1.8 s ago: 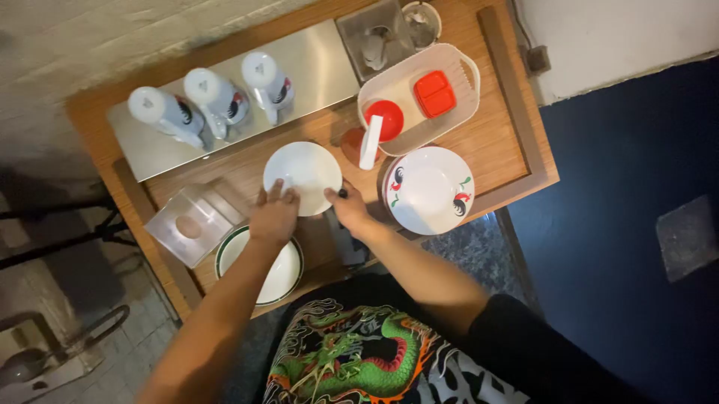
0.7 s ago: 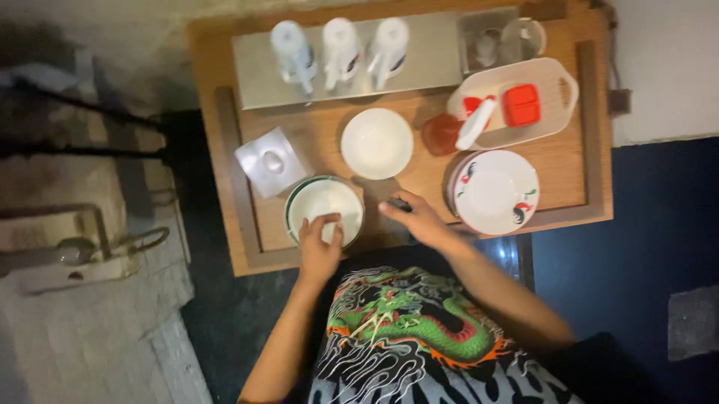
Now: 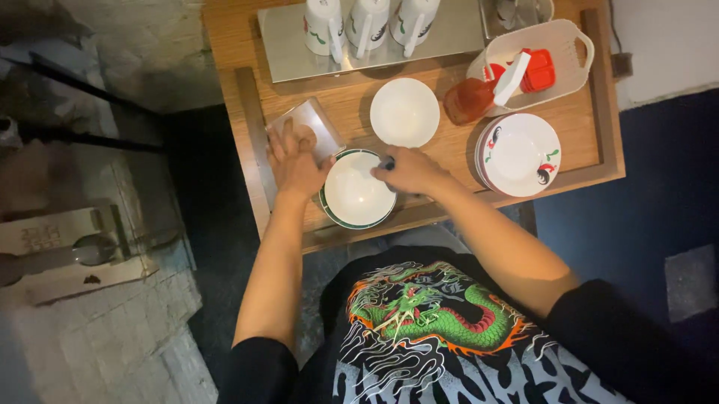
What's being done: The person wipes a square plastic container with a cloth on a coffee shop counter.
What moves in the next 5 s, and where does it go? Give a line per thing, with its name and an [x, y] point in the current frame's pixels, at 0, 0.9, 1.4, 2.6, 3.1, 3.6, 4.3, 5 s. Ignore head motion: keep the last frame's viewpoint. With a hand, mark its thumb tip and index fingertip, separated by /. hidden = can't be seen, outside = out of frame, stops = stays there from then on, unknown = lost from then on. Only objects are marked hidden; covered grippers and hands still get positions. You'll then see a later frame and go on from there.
clear square plastic container lid with round hole: [303, 136] [305, 120] [307, 117] [386, 185] [475, 176] [505, 169] [456, 171] [380, 186]
gray and yellow cleaning cloth: [395, 177] [444, 214] [444, 213] [471, 176] [530, 155] [567, 150] [503, 208] [434, 176]
left hand: [333, 159]/[307, 136] [327, 152]/[321, 131] [330, 149]/[324, 116] [363, 195]/[370, 170] [469, 169]/[489, 132] [525, 196]/[514, 138] [464, 199]/[448, 143] [357, 222]/[349, 170]
right hand: [375, 175]/[389, 168] [424, 193]/[432, 188] [425, 194]/[433, 188] [466, 186]/[464, 140] [525, 182]/[530, 138] [555, 170]/[571, 130] [516, 217]/[500, 193] [439, 193]/[430, 160]

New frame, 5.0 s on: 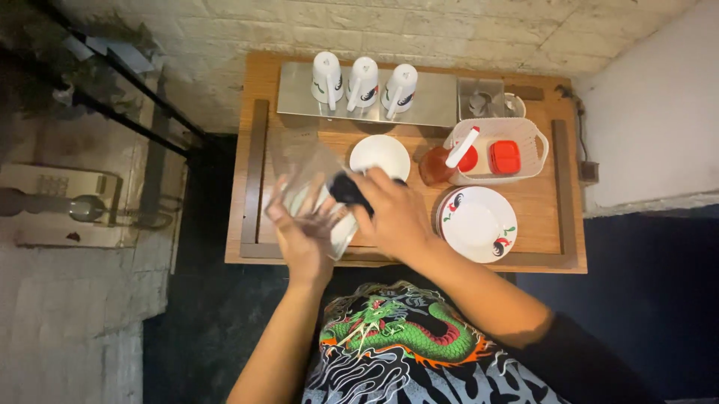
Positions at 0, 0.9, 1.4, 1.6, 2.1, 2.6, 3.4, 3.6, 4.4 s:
clear square plastic container lid with round hole: [320, 202] [399, 220] [376, 217] [367, 209] [356, 202] [358, 200] [379, 211] [377, 211] [352, 215]
gray and yellow cleaning cloth: [352, 192] [379, 210] [362, 227] [355, 222] [347, 216] [348, 215] [366, 218] [364, 215] [342, 225]
red spray bottle with white trigger head: [446, 159] [446, 159] [457, 177] [432, 218] [419, 237] [409, 250] [413, 237] [425, 230] [455, 164]
left hand: [274, 212]/[289, 177] [362, 204]/[388, 223] [342, 215]/[369, 226] [330, 213]/[359, 219] [316, 211]/[349, 215] [319, 209]/[350, 212] [332, 212]/[373, 222] [327, 210]/[370, 220] [304, 218]/[347, 227]
right hand: [355, 208]/[349, 177] [453, 210]/[446, 197] [452, 168]/[470, 142] [433, 208]/[434, 186] [410, 232]/[410, 225] [404, 253]/[395, 241] [400, 238]/[399, 232] [414, 226]/[414, 219] [442, 162]/[473, 141]

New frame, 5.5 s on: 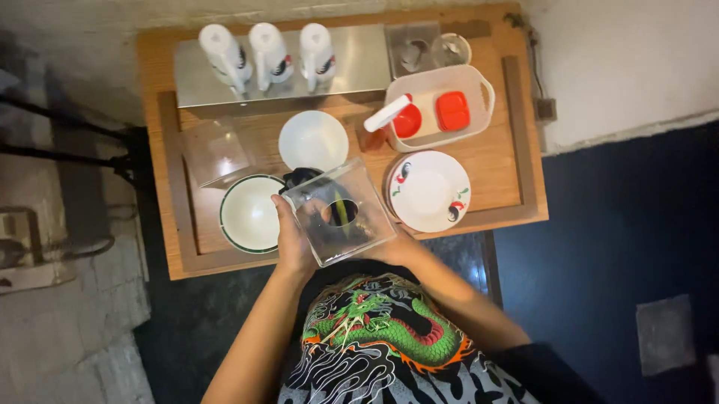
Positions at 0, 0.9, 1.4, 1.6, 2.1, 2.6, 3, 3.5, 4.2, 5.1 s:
clear square plastic container lid with round hole: [339, 212] [320, 226] [287, 225] [271, 213] [240, 214] [254, 216] [273, 214] [282, 223] [294, 227] [284, 217]
gray and yellow cleaning cloth: [326, 203] [378, 196] [357, 178] [354, 163] [357, 165] [385, 212] [398, 229] [376, 255] [305, 216] [273, 247]
left hand: [272, 197]/[321, 222] [253, 246]/[310, 212] [213, 249]/[277, 246] [188, 228]/[256, 228] [160, 216]/[236, 194] [194, 204]/[252, 214] [209, 196]/[296, 195] [225, 205]/[279, 228] [254, 205]/[311, 180] [235, 199]/[296, 180]
right hand: [346, 253]/[344, 206] [381, 200]/[365, 193] [370, 190]/[342, 158] [379, 182]/[358, 166] [371, 187]/[367, 165] [399, 191]/[406, 173] [410, 228]/[412, 197] [389, 267]/[385, 238] [294, 223]/[312, 190] [270, 265]/[262, 239]

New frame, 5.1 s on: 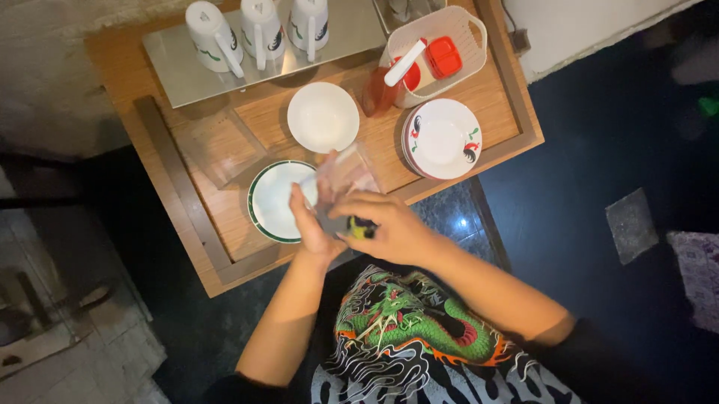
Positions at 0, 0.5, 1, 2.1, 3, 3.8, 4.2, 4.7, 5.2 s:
clear square plastic container lid with round hole: [340, 193] [332, 191] [338, 193] [362, 210] [400, 162] [436, 130] [469, 137] [489, 126] [505, 121]
gray and yellow cleaning cloth: [345, 221] [342, 230] [357, 234] [374, 183] [434, 129] [484, 128] [488, 137] [519, 176] [524, 118]
left hand: [291, 183]/[339, 155] [272, 195]/[322, 156] [280, 209]/[315, 152] [336, 212]/[352, 155] [364, 171]/[377, 116] [409, 141]/[402, 84] [467, 149]/[426, 97] [469, 140]/[451, 83] [497, 137]/[470, 75]
right hand: [345, 241]/[334, 216] [348, 252]/[332, 227] [358, 250]/[351, 222] [368, 189]/[371, 162] [425, 120]/[436, 107] [485, 144]/[479, 115] [487, 150]/[484, 122] [518, 192]/[513, 166] [517, 128]/[521, 104]

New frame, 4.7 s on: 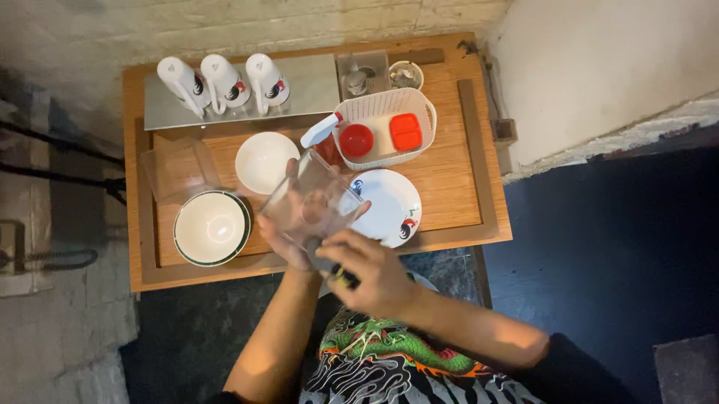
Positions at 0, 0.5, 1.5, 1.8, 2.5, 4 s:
clear square plastic container lid with round hole: [313, 206] [319, 206] [326, 192] [324, 201] [342, 218] [289, 241]
gray and yellow cleaning cloth: [331, 264] [364, 206] [350, 248] [347, 262] [356, 208] [290, 245]
left hand: [252, 218]/[293, 159] [269, 221]/[307, 156] [292, 213]/[308, 141] [280, 209]/[309, 151] [320, 223]/[341, 173] [262, 247]/[284, 204]
right hand: [331, 280]/[321, 252] [357, 214]/[359, 192] [343, 261]/[337, 234] [334, 274]/[332, 250] [341, 207]/[349, 190] [277, 251]/[276, 227]

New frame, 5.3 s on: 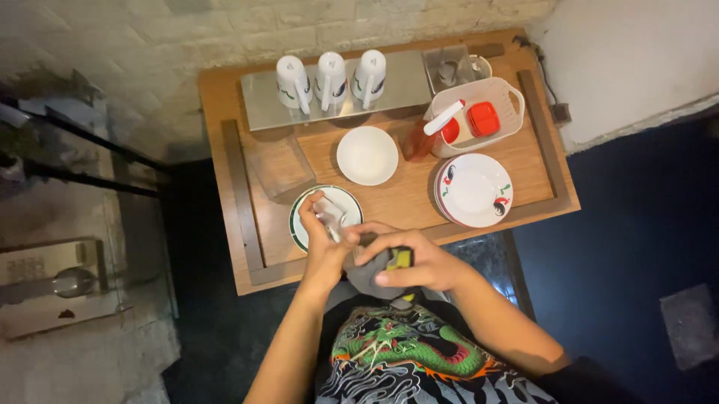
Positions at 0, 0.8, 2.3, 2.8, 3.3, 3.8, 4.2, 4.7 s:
clear square plastic container lid with round hole: [340, 227] [352, 251] [352, 242] [334, 223] [353, 213] [388, 196] [430, 189] [428, 211]
gray and yellow cleaning cloth: [383, 275] [397, 255] [361, 223] [353, 243] [368, 252] [433, 206] [475, 180] [496, 179]
left hand: [356, 235]/[319, 195] [295, 229]/[356, 193] [328, 223]/[363, 193] [310, 201]/[340, 171] [314, 199]/[345, 162] [348, 182]/[380, 144] [399, 182]/[410, 130] [404, 204]/[406, 191]
right hand: [381, 285]/[363, 266] [392, 245]/[385, 232] [357, 225]/[354, 199] [348, 256]/[344, 224] [360, 264]/[356, 234] [426, 224]/[424, 199] [468, 191]/[468, 166] [492, 180]/[484, 161]

